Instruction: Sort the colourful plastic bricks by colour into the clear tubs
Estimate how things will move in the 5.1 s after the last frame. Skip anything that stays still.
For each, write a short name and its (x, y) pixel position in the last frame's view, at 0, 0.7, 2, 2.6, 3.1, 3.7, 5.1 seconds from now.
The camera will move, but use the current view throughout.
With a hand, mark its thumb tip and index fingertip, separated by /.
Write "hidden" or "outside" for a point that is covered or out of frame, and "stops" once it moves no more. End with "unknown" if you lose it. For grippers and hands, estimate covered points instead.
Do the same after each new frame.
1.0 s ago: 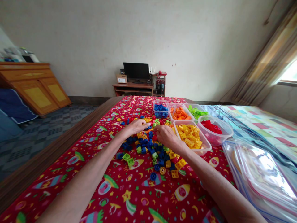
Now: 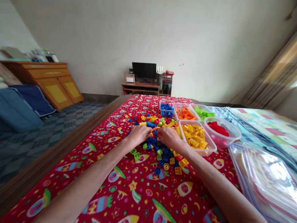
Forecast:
handful of yellow bricks: (150, 124) (149, 127) (176, 111) hidden hidden hidden hidden
handful of yellow bricks: hidden hidden hidden (145, 126) (143, 127) (146, 127) (149, 122)
left hand: (150, 135)/(150, 134) (148, 121)/(153, 122) (145, 119)/(148, 119) (148, 130)/(147, 123) (145, 128)/(146, 129) (146, 132)/(147, 130) (151, 123)/(153, 120)
right hand: (160, 134)/(159, 135) (158, 123)/(154, 130) (173, 112)/(174, 116) (194, 112)/(191, 114) (167, 130)/(165, 133) (161, 136)/(160, 137) (157, 122)/(153, 128)

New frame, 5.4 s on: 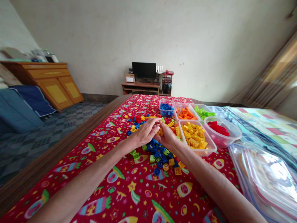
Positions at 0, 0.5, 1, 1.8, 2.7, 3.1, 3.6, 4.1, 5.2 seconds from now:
pile of mixed-colour bricks: (157, 146) (157, 146) (157, 146) (157, 146) (157, 146) (157, 146) (156, 141) (151, 131) (151, 136)
handful of yellow bricks: (159, 131) (162, 125) hidden hidden hidden hidden hidden hidden hidden
left hand: (158, 127)/(162, 120) (148, 129)/(151, 126) (159, 127)/(160, 114) (138, 119)/(145, 115) (142, 133)/(145, 127) (149, 132)/(149, 127) (191, 190)/(194, 182) (167, 148)/(169, 144) (145, 144)/(146, 141)
right hand: (157, 121)/(155, 124) (161, 122)/(162, 121) (154, 122)/(156, 128) (185, 119)/(190, 125) (164, 129)/(166, 133) (160, 150)/(155, 142) (176, 114)/(175, 118) (174, 117)/(172, 121) (165, 133)/(161, 129)

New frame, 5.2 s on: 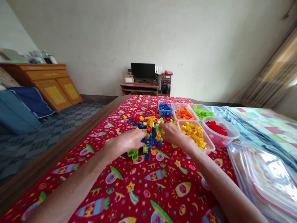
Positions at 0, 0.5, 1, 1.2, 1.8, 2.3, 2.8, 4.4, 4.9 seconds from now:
left hand: (144, 144)/(144, 141) (143, 142)/(148, 141) (141, 136)/(147, 131) (143, 132)/(145, 126) (148, 134)/(152, 133) (157, 128)/(156, 126) (155, 125)/(159, 126) (149, 136)/(150, 135) (150, 135)/(149, 135)
right hand: (163, 133)/(159, 130) (161, 136)/(154, 127) (161, 131)/(159, 122) (158, 132)/(155, 126) (161, 131)/(158, 129) (150, 134)/(149, 125) (155, 130)/(155, 125) unknown

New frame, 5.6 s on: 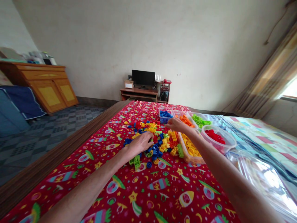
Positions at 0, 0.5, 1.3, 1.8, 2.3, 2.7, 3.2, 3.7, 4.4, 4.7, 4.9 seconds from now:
handful of lime green bricks: hidden hidden hidden (169, 125) hidden hidden hidden hidden (162, 129) (164, 125) (165, 126)
lime green brick: hidden hidden hidden (162, 132) (162, 132) (162, 132) (161, 132) (158, 127) (164, 128) hidden hidden
left hand: (152, 142)/(152, 142) (151, 139)/(152, 138) (151, 134)/(154, 132) (158, 134)/(158, 135) (157, 131)/(155, 133) (157, 128)/(158, 128) (159, 133)/(162, 132) (158, 128)/(157, 128) (162, 123)/(166, 122) (161, 120)/(169, 123) (163, 119)/(169, 122)
right hand: (166, 126)/(169, 131) (163, 140)/(158, 134) (165, 133)/(158, 125) (169, 127)/(163, 123) (167, 127)/(164, 128) (168, 133)/(163, 132) (165, 136)/(161, 136) (165, 136)/(162, 136) (163, 122)/(162, 127) (163, 126)/(162, 125) (164, 125)/(163, 125)

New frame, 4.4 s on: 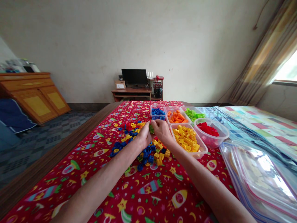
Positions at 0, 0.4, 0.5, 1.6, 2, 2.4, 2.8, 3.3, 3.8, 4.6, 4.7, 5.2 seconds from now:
handful of lime green bricks: (152, 128) (153, 124) (154, 125) (160, 130) (176, 107) hidden hidden hidden hidden hidden hidden hidden
left hand: (151, 122)/(156, 121) (150, 120)/(158, 121) (150, 118)/(157, 121) (143, 119)/(144, 117) (144, 122)/(146, 119) (143, 122)/(145, 119) (143, 122)/(145, 118) (146, 128)/(151, 128) (145, 132)/(149, 129) (141, 133)/(145, 132) (142, 131)/(144, 129) (141, 132)/(142, 129)
right hand: (152, 121)/(151, 127) (152, 125)/(152, 124) (153, 124)/(152, 124) (150, 122)/(154, 123) (170, 109)/(170, 111) (189, 106)/(192, 104) (177, 100)/(174, 101) (159, 132)/(159, 136) (156, 136)/(153, 135) (154, 137)/(149, 135) (154, 137)/(150, 135) (145, 127)/(144, 125)

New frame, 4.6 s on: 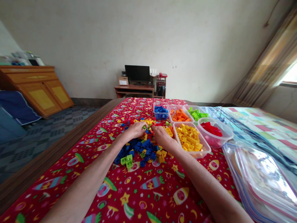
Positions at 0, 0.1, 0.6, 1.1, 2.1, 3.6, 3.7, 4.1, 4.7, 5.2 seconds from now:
long lime green brick: (144, 128) (144, 127) hidden hidden (139, 123) hidden hidden hidden (143, 124) (145, 123)
right hand: (157, 135)/(152, 132) (157, 134)/(153, 132) (148, 124)/(147, 122) (149, 127)/(149, 125) (150, 123)/(148, 125) (149, 128)/(148, 128) (149, 127)/(148, 127) (146, 119)/(147, 121) (143, 115)/(141, 119) (144, 114)/(143, 118)

